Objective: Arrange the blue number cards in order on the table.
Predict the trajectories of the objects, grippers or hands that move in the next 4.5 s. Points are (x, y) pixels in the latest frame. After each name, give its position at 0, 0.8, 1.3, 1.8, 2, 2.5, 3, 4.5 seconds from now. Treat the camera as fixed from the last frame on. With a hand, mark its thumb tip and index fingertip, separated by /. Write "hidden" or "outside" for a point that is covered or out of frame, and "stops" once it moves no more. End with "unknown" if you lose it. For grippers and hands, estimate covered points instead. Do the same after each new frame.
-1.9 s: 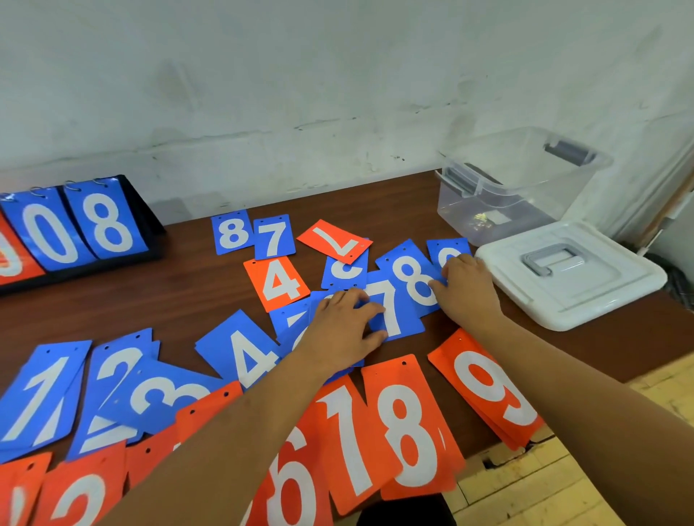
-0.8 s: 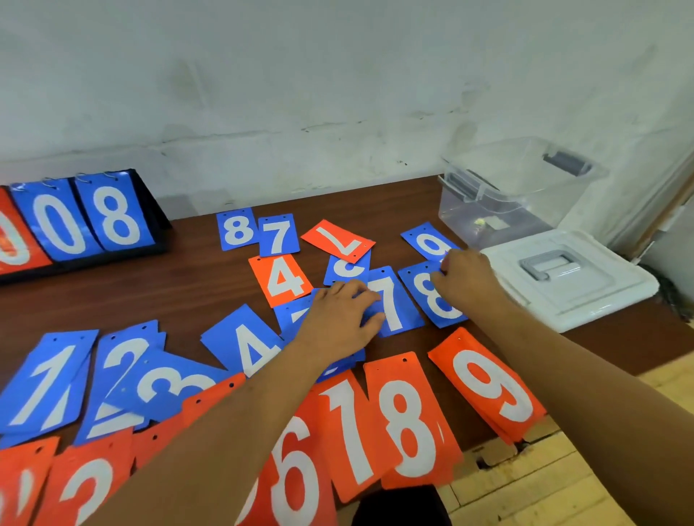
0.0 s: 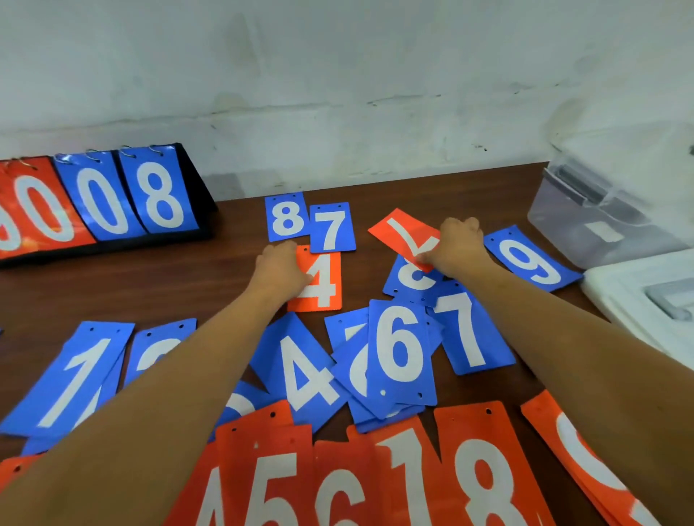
red number 7 card: (408, 239) (247, 261) (193, 288) (178, 297) (180, 301) (165, 300) (92, 426) (180, 445)
red number 4 card: (317, 280) (301, 283) (304, 283) (288, 279) (294, 277) (278, 228) (194, 459) (225, 504)
left hand: (312, 273)/(295, 245) (231, 268)/(232, 264) (174, 293)/(176, 290) (155, 303)/(157, 299) (153, 308)/(156, 304) (142, 314)/(137, 299) (41, 466)/(31, 409) (122, 509)/(100, 473)
right hand: (416, 258)/(446, 234) (321, 236)/(336, 250) (300, 298)/(316, 258) (274, 296)/(309, 258) (277, 296)/(320, 256) (293, 239)/(300, 224) (213, 459)/(202, 463) (225, 491)/(235, 501)

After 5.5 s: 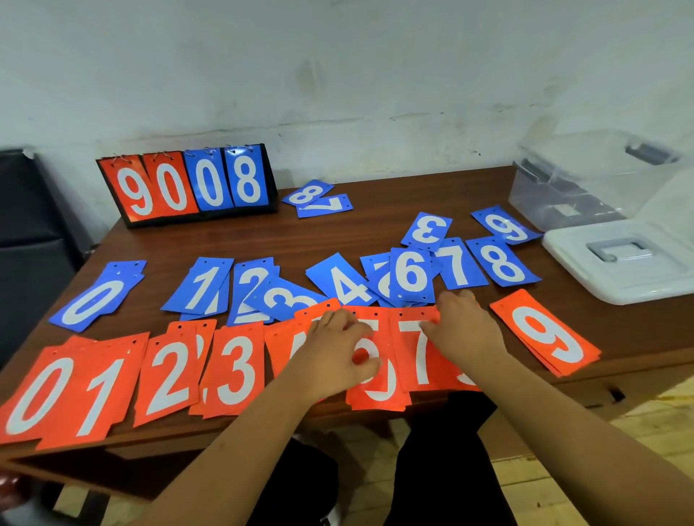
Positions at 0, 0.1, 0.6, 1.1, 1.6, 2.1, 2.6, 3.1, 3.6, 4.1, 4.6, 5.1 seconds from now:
blue number 7 card: (324, 205) (324, 205) (324, 205) (327, 215) (310, 220) (269, 215) (263, 220) (298, 214) (392, 233) (457, 270) (454, 273) (451, 275)
blue number 8 card: (307, 194) (307, 194) (307, 194) (307, 194) (307, 194) (312, 208) (318, 218) (332, 224) (352, 254) (378, 252) (455, 243) (500, 262)
left hand: (380, 356)/(374, 326) (377, 335)/(372, 311) (304, 228)/(304, 227) (316, 228)/(320, 220) (298, 209)/(298, 208) (255, 218)/(255, 217) (251, 224)/(251, 224) (289, 226)/(293, 227) (340, 250)/(337, 248) (366, 249)/(362, 245) (439, 246)/(428, 238) (408, 280)/(406, 261)
right hand: (423, 318)/(439, 304) (420, 292)/(435, 287) (358, 218)/(367, 217) (335, 212)/(359, 201) (317, 194)/(317, 199) (313, 219)/(325, 219) (331, 216)/(333, 214) (349, 216)/(334, 212) (411, 230)/(413, 246) (472, 262)/(483, 272) (463, 240)/(461, 238) (512, 258)/(519, 256)

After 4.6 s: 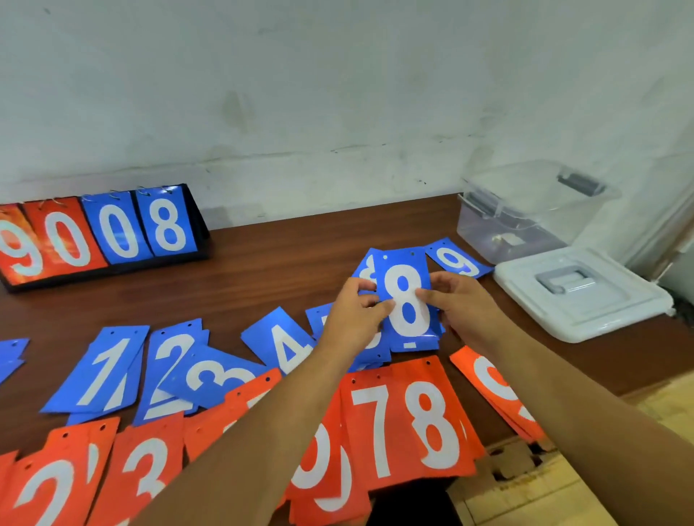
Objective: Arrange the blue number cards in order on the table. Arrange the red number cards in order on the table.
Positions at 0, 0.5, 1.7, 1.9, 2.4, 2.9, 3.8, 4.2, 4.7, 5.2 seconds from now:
blue number 8 card: (407, 298) (455, 304) hidden hidden hidden hidden hidden hidden hidden hidden
stack of blue number cards: (10, 358) (10, 358) (10, 358) (10, 358) (10, 358) outside outside (0, 354) (13, 365) (18, 347)
blue number 1 card: (100, 369) (100, 369) (100, 369) (100, 369) (100, 369) (100, 369) (100, 369) (105, 365) (120, 370) (70, 321)
left hand: (391, 300)/(377, 289) (361, 334)/(357, 311) outside/(3, 418) outside outside outside outside outside outside outside/(4, 322)
right hand: (415, 291)/(413, 287) (467, 298)/(473, 294) (143, 346)/(153, 342) (60, 358)/(71, 354) (3, 354)/(10, 354) outside outside (84, 339)/(118, 310) (108, 352)/(129, 323) (67, 297)/(76, 289)

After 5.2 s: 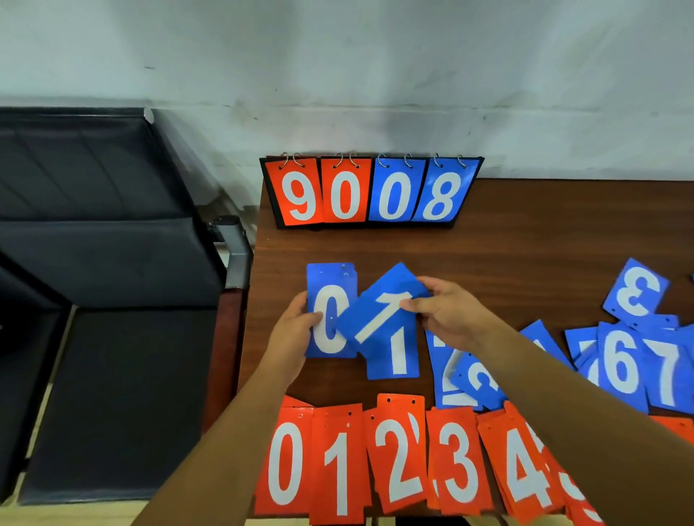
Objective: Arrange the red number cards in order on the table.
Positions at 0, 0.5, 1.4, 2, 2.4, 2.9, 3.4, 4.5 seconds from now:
stack of blue number cards: (331, 311) (351, 310) (402, 335) (395, 334) (385, 329) (411, 314) (387, 316) (417, 320)
blue number 1 card: (394, 347) (394, 347) (398, 342) (386, 340) (378, 334) hidden hidden hidden
blue number 2 card: (447, 358) (447, 358) (447, 358) (443, 348) (467, 292) (423, 330) (388, 324) hidden
blue number 2 card: hidden hidden hidden (459, 396) (459, 396) (459, 303) (446, 286) (417, 328)
blue number 3 card: (479, 377) (479, 377) (479, 377) (479, 377) (479, 377) (479, 377) (479, 377) (498, 326)
left hand: (320, 312)/(323, 291) (363, 309)/(356, 294) (411, 333)/(415, 328) (408, 326)/(405, 321) (392, 318)/(376, 306) (420, 304)/(412, 294) (385, 301)/(372, 291) (416, 299)/(403, 292)
right hand: (402, 304)/(395, 287) (397, 319)/(398, 315) (438, 320)/(437, 296) (451, 344)/(469, 301) (471, 287)/(477, 294) (434, 309)/(444, 313) (461, 282)/(462, 291) (515, 312)/(512, 317)

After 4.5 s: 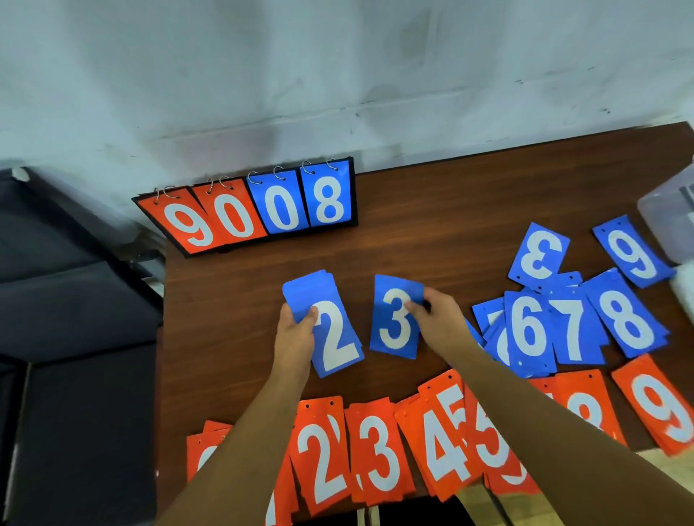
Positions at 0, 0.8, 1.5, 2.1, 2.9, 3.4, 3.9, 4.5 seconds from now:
stack of blue number cards: (324, 324) (384, 317) (438, 279) (418, 272) (394, 302) (383, 299) (394, 297) (461, 268)
blue number 3 card: (396, 317) (391, 316) (455, 274) (441, 265) hidden hidden hidden hidden
blue number 3 card: (539, 255) (539, 255) (537, 253) (482, 248) (411, 295) (386, 305) (396, 304) (458, 284)
blue number 4 card: (456, 338) (456, 338) (456, 338) (456, 338) (456, 338) (454, 336) (440, 332) (504, 276)
left hand: (315, 305)/(305, 300) (383, 304)/(378, 296) (439, 264)/(431, 261) (415, 257)/(409, 253) (387, 299)/(391, 279) (384, 285)/(380, 275) (394, 282)/(386, 272) (462, 249)/(458, 231)
right hand: (408, 300)/(410, 304) (429, 305)/(430, 312) (517, 264)/(559, 237) (489, 230)/(484, 223) (436, 267)/(432, 255) (445, 320)/(461, 305) (437, 328)/(451, 314) (516, 241)/(515, 238)

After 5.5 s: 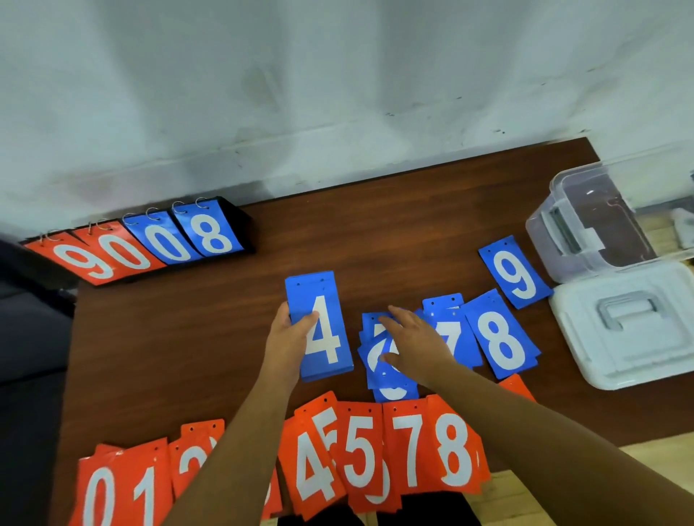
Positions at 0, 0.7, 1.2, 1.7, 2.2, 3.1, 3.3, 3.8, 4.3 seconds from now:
stack of blue number cards: (319, 325) (313, 334) (304, 327) (306, 327) (305, 329) (256, 329) (259, 328) (265, 319) (272, 310)
blue number 4 card: (321, 332) (314, 340) (305, 333) (307, 333) (306, 334) (258, 335) (262, 334) (266, 324) (273, 315)
blue number 6 card: hidden (422, 354) (393, 367) stops
blue number 5 card: (375, 326) (375, 326) (355, 307) (336, 299) (336, 299) (336, 299) (310, 295) (294, 311) (345, 259)
blue number 9 card: hidden (377, 344) (363, 345) (361, 346) (370, 342) (333, 318) (337, 318) (332, 294) (343, 287)
blue number 9 card: hidden hidden hidden hidden (373, 302) (324, 307) (325, 326) stops
left hand: (317, 311)/(306, 303) (311, 319)/(302, 316) (298, 315)/(290, 307) (302, 316)/(289, 305) (301, 317)/(291, 305) (250, 318)/(241, 316) (254, 318)/(246, 313) (261, 310)/(257, 303) (267, 297)/(261, 292)
right hand: (381, 352)/(383, 313) (385, 327)/(386, 303) (362, 291)/(361, 291) (372, 353)/(371, 311) (389, 325)/(390, 313) (347, 308)/(358, 294) (321, 296)/(343, 268) (339, 273)/(339, 282) (369, 246)/(378, 257)

